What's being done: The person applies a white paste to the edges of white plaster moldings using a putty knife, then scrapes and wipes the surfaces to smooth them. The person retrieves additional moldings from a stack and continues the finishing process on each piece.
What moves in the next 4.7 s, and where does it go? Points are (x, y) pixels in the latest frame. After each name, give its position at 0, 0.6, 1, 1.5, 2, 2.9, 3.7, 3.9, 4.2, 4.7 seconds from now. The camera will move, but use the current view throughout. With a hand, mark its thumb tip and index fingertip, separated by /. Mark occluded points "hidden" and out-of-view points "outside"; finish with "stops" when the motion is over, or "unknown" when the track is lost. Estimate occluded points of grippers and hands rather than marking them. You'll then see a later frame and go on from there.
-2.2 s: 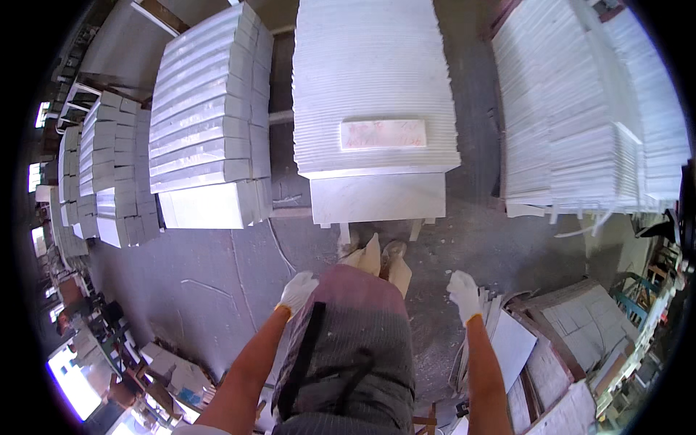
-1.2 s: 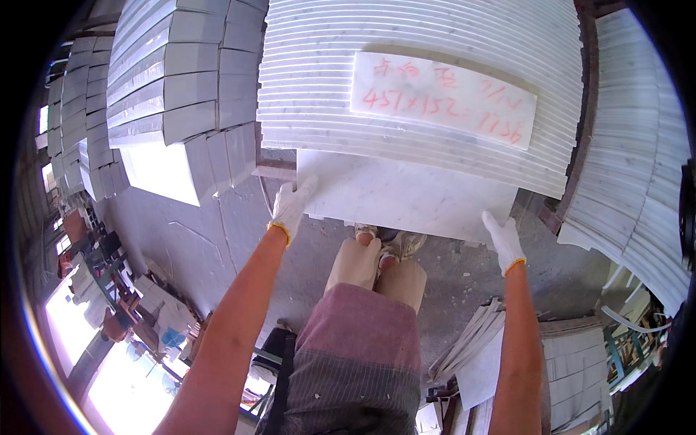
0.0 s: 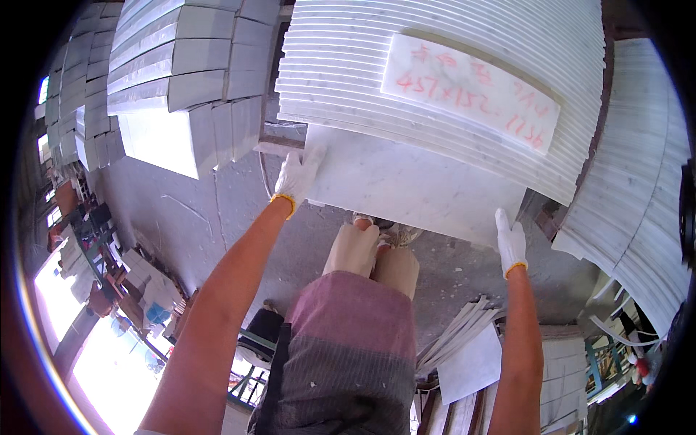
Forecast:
bunch of white marble tiles: (413, 183) (415, 188) (413, 195) (410, 202) (413, 222) (422, 169) (433, 150) (434, 153) (435, 155) (432, 159)
left hand: (322, 150)/(303, 160) (323, 157)/(301, 156) (318, 164)/(297, 158) (309, 157)/(307, 155) (291, 192)/(292, 174) (300, 140)/(283, 119) (289, 109)/(286, 110) (288, 109)/(286, 110) (287, 114)/(284, 114) (285, 117)/(285, 110)
right hand: (499, 209)/(506, 224) (489, 215)/(495, 225) (479, 224)/(494, 233) (486, 239)/(486, 235) (503, 253)/(505, 241) (540, 213)/(540, 206) (562, 193)/(560, 192) (563, 194)/(560, 192) (563, 198)/(557, 197) (561, 201)/(558, 197)

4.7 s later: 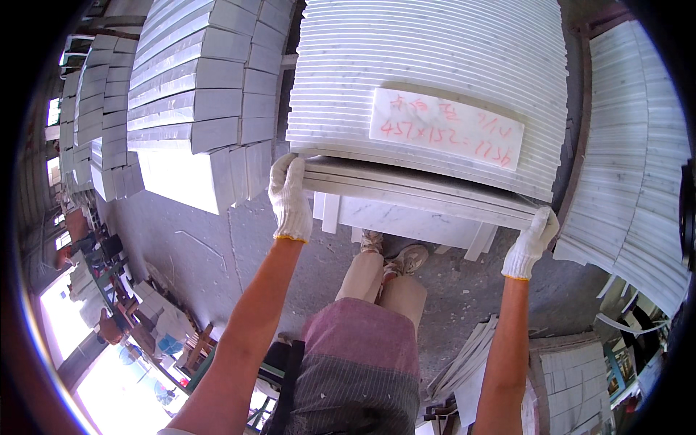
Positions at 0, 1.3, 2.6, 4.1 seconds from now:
bunch of white marble tiles: (418, 189) (415, 194) (415, 206) (444, 230)
left hand: (296, 161)/(296, 155) (291, 153)/(301, 152) (274, 181)/(307, 174) (161, 149)/(199, 161)
right hand: (546, 211)/(545, 208) (541, 177)/(555, 158) (564, 221)/(546, 206) (630, 275)/(619, 259)

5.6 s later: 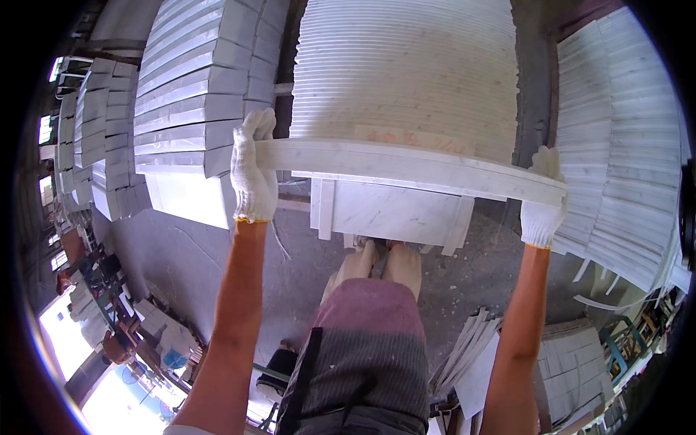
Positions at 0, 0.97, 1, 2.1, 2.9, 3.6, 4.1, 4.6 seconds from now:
bunch of white marble tiles: (408, 166) (419, 167) (421, 167) (410, 167) (405, 166) (256, 358) (191, 386) (150, 371)
left hand: (231, 134)/(257, 112) (238, 127)/(273, 127) (240, 126)/(273, 126) (229, 139)/(270, 137) (255, 136)/(294, 136) (234, 343)/(246, 344) (183, 386)/(203, 383) (162, 395)/(172, 389)
right hand: (566, 180)/(552, 155) (563, 178)/(559, 152) (562, 178)/(558, 152) (556, 185)/(535, 170) (542, 176)/(532, 161) (256, 147)/(278, 137) (109, 302)/(121, 283) (99, 312)/(106, 292)

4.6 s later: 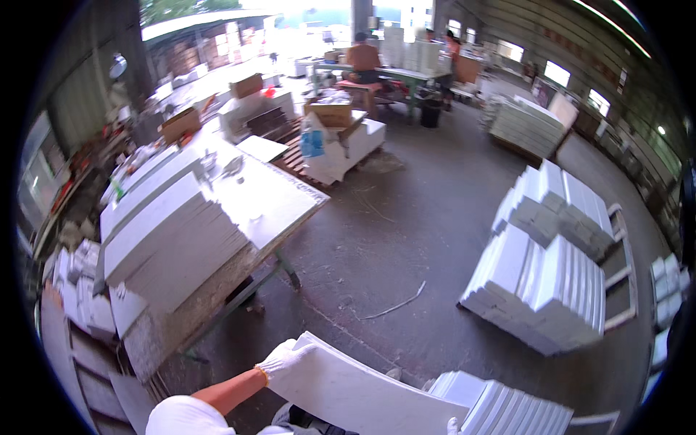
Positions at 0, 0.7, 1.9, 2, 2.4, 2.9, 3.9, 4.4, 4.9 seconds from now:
bunch of white marble tiles: (359, 394) (417, 303) (382, 160) (371, 157) (332, 149) (304, 142) (271, 137) (278, 131) (281, 129)
left hand: (314, 348)/(312, 355) (365, 271)/(351, 288) (348, 157)/(343, 171) (340, 156)/(334, 170) (304, 150)/(298, 161) (284, 158)/(282, 171) (249, 149)/(247, 161) (255, 143)/(252, 156) (252, 142)/(248, 152)
right hand: (457, 411)/(458, 406) (493, 290)/(482, 296) (415, 136)/(413, 147) (405, 133)/(402, 143) (366, 124)/(364, 132) (315, 118)/(314, 125) (284, 118)/(285, 125) (291, 116)/(292, 121) (298, 113)/(299, 119)

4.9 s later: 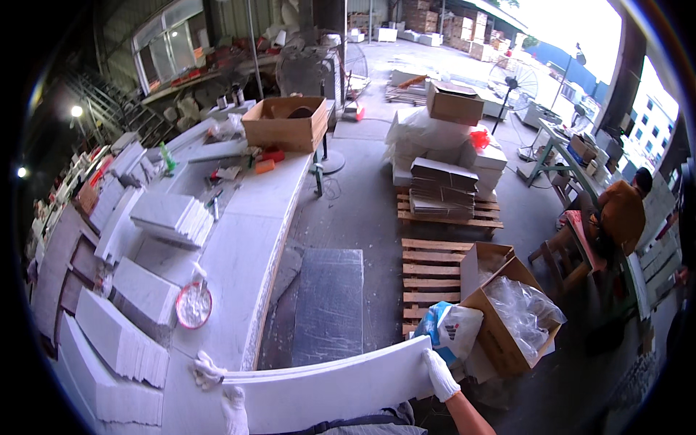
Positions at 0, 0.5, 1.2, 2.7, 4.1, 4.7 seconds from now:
bunch of white marble tiles: (332, 389) (301, 396) (239, 370) (242, 281) (248, 281) (248, 280)
left hand: (237, 388)/(233, 382) (228, 418)/(226, 413) (194, 405)/(193, 404) (231, 338)/(218, 343) (243, 357)/(211, 351) (245, 351)/(213, 353)
right hand: (425, 351)/(418, 355) (377, 341)/(373, 344) (307, 291)/(309, 296) (260, 202)/(259, 214) (252, 211)/(248, 224) (250, 212)/(247, 227)

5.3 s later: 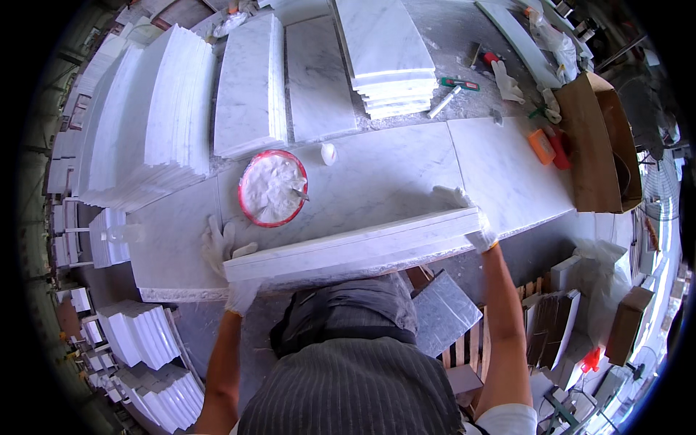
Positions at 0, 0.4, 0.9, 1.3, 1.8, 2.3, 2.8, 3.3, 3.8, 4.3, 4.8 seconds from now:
bunch of white marble tiles: (357, 248) (355, 249) (356, 248) (357, 250) (345, 252) stops
single white marble tile: hidden hidden hidden hidden hidden hidden (341, 230) (347, 213) (332, 207) (354, 313) (339, 295)
left hand: (256, 257)/(232, 231) (252, 240)/(222, 220) (251, 245)/(230, 226) (257, 256)/(249, 241) (268, 269)/(258, 247) (274, 261)/(267, 219) (323, 235)/(326, 225) (341, 227)/(323, 212) (321, 224)/(297, 215) (242, 356)/(228, 323) (314, 311)/(315, 302)
right hand: (461, 191)/(441, 190) (320, 255)/(315, 221) (527, 214)/(531, 204) (491, 239)/(489, 221) (481, 209)/(477, 193) (481, 209)/(478, 192) (478, 208)/(476, 191) (477, 208)/(474, 191) (473, 208)/(466, 194) (474, 210)/(464, 197) (490, 210)/(463, 194)

